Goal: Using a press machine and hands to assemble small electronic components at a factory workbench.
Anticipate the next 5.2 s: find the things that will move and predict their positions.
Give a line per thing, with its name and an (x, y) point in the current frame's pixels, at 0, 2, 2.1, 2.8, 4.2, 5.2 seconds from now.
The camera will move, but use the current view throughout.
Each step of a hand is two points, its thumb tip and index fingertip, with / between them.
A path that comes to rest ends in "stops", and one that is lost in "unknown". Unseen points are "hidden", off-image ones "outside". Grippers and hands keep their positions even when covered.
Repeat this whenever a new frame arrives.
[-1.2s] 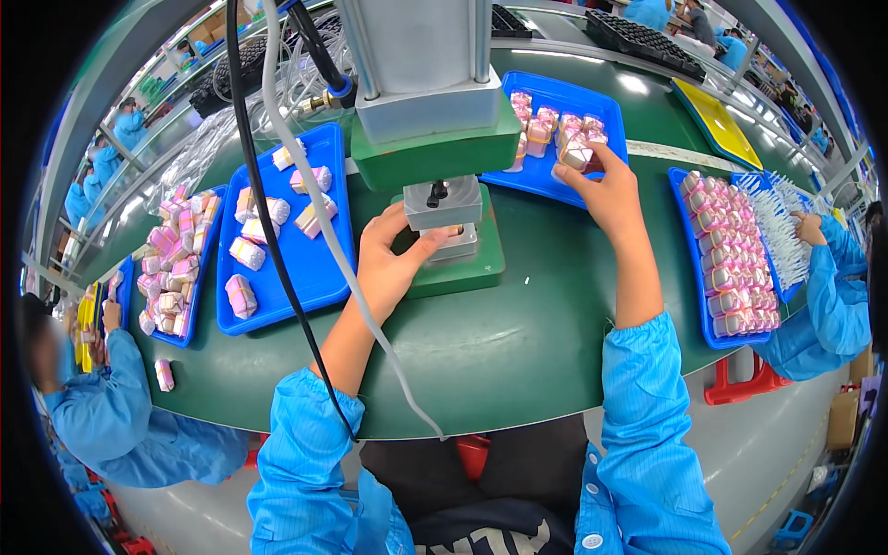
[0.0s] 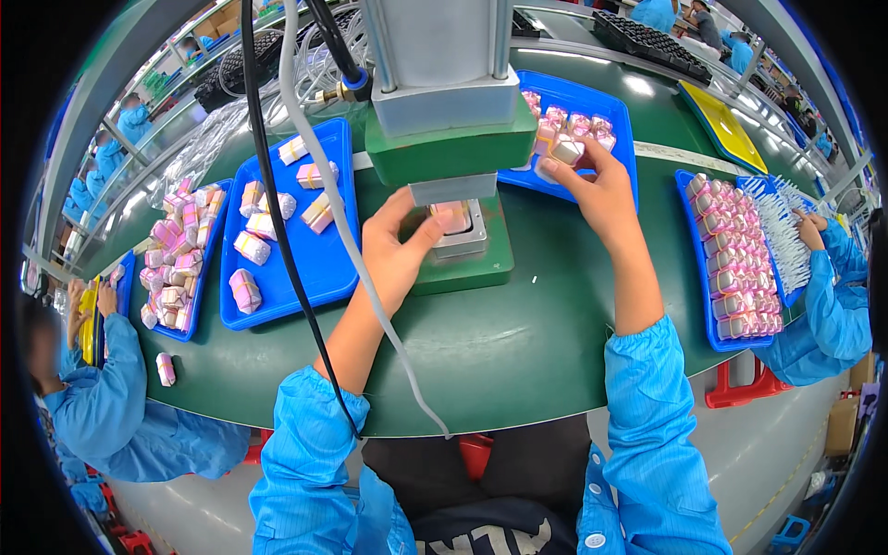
pink and white toy component: (450, 216) (265, 195) (260, 196) (294, 216) stops
pink and white toy component: (561, 155) (463, 216) (460, 215) (461, 216) (454, 230) (450, 226)
left hand: (443, 215)/(440, 193) (259, 197)/(276, 164) (258, 199)/(276, 165) (405, 213)/(409, 198) (450, 235)/(446, 218) (448, 236)/(439, 210)
right hand: (544, 167)/(560, 146) (458, 237)/(458, 205) (458, 237)/(458, 205) (462, 238)/(460, 204) (528, 186)/(527, 136) (546, 175)/(569, 152)

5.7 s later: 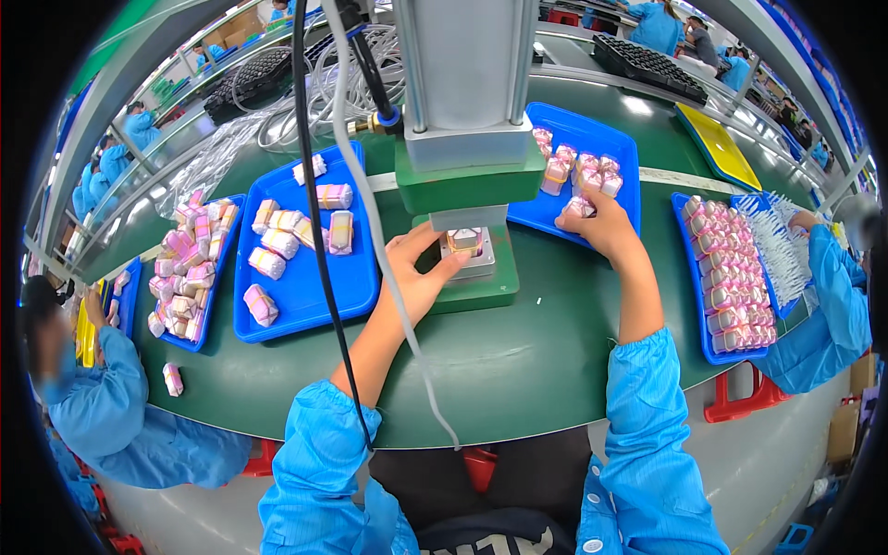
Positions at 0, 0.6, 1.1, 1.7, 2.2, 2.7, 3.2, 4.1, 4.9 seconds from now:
pink and white toy component: (463, 241) (467, 254) (464, 254) (465, 253) (466, 253) (464, 241) (425, 227) (312, 186) (256, 235)
pink and white toy component: (577, 211) (570, 213) (564, 213) (565, 203) (566, 203) (564, 202) (489, 236) (467, 239) (469, 243)
left hand: (465, 259)/(457, 229) (463, 259)/(456, 231) (466, 258)/(460, 232) (465, 257)/(462, 233) (467, 257)/(463, 233) (463, 252)/(457, 226) (413, 217)/(434, 222) (307, 205)/(322, 190) (445, 246)/(441, 220)
right hand: (560, 222)/(583, 193) (556, 227)/(574, 203) (557, 227)/(569, 206) (555, 214)/(570, 195) (555, 214)/(569, 195) (554, 211)/(568, 194) (490, 238)/(491, 202) (469, 256)/(473, 220) (469, 260)/(470, 229)

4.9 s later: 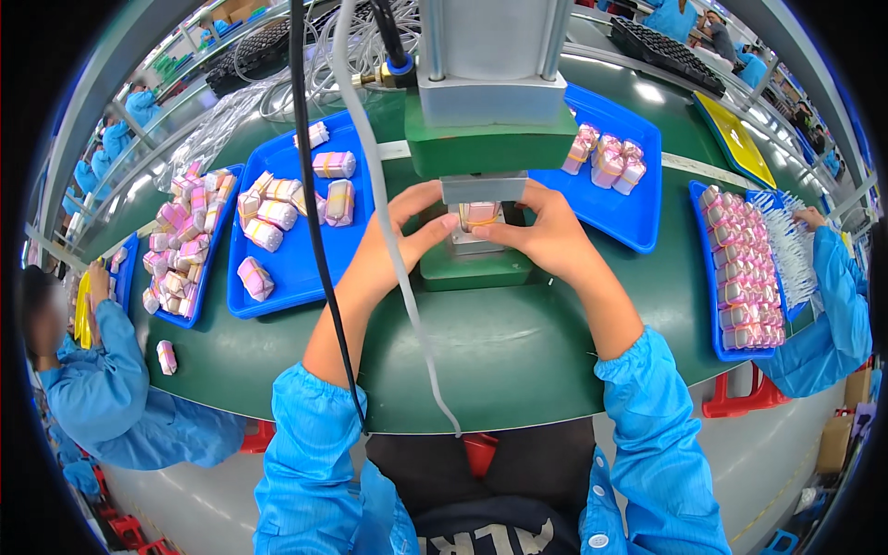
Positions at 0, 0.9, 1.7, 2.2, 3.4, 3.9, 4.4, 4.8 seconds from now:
pink and white toy component: (480, 216) (476, 225) (469, 223) (469, 219) (474, 217) (472, 226) (424, 194) (413, 174)
pink and white toy component: (630, 175) (630, 175) (628, 176) (625, 193) (595, 194) (594, 200) (527, 193) (477, 212)
pink and white toy component: (631, 151) (631, 151) (644, 157) stops
left hand: (453, 218)/(450, 191) (468, 232)/(466, 209) (461, 229)/(459, 209) (465, 229)/(462, 208) (473, 230)/(472, 209) (472, 231)/(469, 212) (416, 183)/(438, 178) (391, 179)/(421, 170)
right hand: (480, 234)/(482, 202) (489, 237)/(477, 205) (622, 183)/(633, 162) (622, 193)/(638, 170) (586, 207)/(602, 175) (584, 213)/(596, 183) (516, 211)/(518, 172) (474, 225)/(478, 189)

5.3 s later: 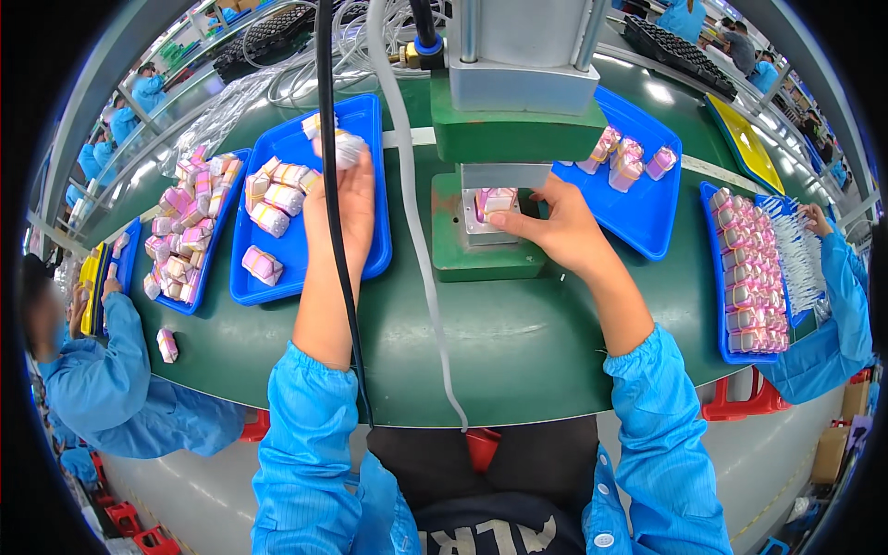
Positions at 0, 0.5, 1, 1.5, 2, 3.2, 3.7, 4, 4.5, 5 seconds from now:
pink and white toy component: (343, 148) (300, 158) (320, 161) stops
pink and white toy component: (624, 172) (624, 172) (624, 172) (624, 172) (630, 170) (596, 177) (597, 173) (597, 172) (600, 169) (569, 164)
left hand: (324, 158)/(342, 139) (340, 161)/(318, 152) (462, 212)/(466, 184) (487, 219)/(483, 189) (483, 220)/(480, 200) (490, 222)/(484, 195) (489, 222)/(487, 202) (489, 221)/(488, 205) (489, 223)/(486, 205) (479, 196)/(477, 176)
right hand: (492, 219)/(494, 187) (493, 223)/(492, 194) (489, 223)/(493, 195) (489, 223)/(492, 194) (613, 160)/(627, 131) (590, 190)/(604, 163) (590, 187)/(609, 157) (592, 185)/(610, 155) (592, 182)/(611, 152) (558, 175)/(574, 137)

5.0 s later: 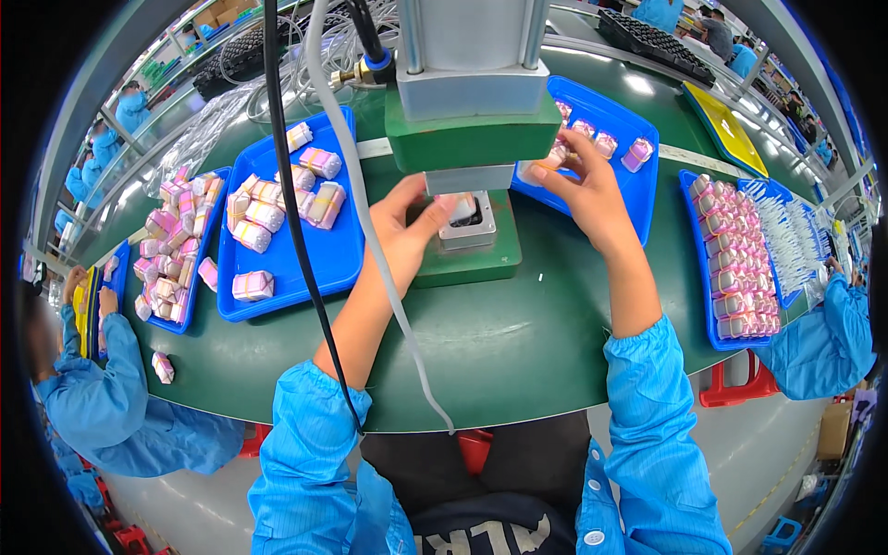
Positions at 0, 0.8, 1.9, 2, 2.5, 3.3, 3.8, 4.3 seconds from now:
pink and white toy component: (457, 207) (401, 176) (299, 156) (298, 154) (319, 164) stops
pink and white toy component: (542, 162) (467, 207) (470, 219) (468, 212) (467, 209) (459, 209) (460, 218) (459, 221)
pink and white toy component: (604, 144) (604, 144) (604, 144) (604, 144) (604, 144) (604, 144) (601, 154) (597, 168)
left hand: (452, 201)/(451, 180) (392, 177)/(409, 156) (285, 173)/(305, 167) (283, 174)/(302, 169) (386, 196)/(385, 180) (463, 223)/(459, 200) (462, 224)/(457, 200) (466, 226)/(464, 200)
right hand: (533, 175)/(547, 135) (468, 222)/(470, 182) (474, 226)/(473, 194) (475, 226)/(473, 193) (473, 225)/(472, 198) (500, 214)/(491, 176) (597, 171)/(611, 137) (596, 171)/(604, 148)

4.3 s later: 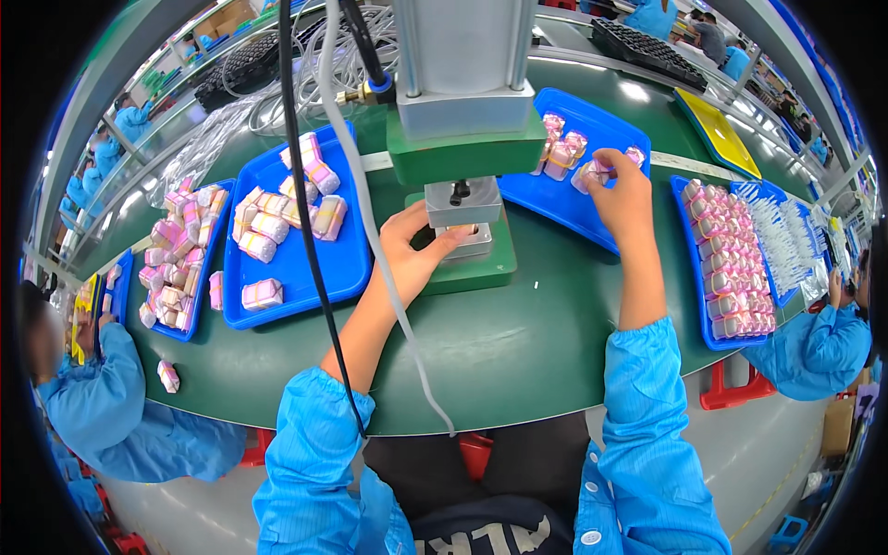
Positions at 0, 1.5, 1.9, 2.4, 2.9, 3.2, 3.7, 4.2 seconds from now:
pink and white toy component: (457, 230) (461, 217) (461, 228) (460, 230) (459, 217) (412, 188) (396, 180) (365, 174)
pink and white toy component: (590, 176) (559, 190) (557, 191) (561, 173) (554, 165) (490, 205) (462, 214) (468, 217)
left hand: (463, 235)/(462, 211) (463, 232)/(461, 214) (464, 234)/(464, 217) (465, 233)/(464, 217) (461, 223)/(458, 202) (414, 190)/(429, 189) (388, 184)/(414, 185) (353, 179)/(371, 172)
right hand: (589, 179)/(596, 156) (552, 201)/(566, 169) (552, 203)/(564, 170) (553, 184)/(568, 154) (546, 178)/(558, 147) (501, 202)/(501, 174) (464, 228)/(462, 190) (468, 232)/(469, 195)

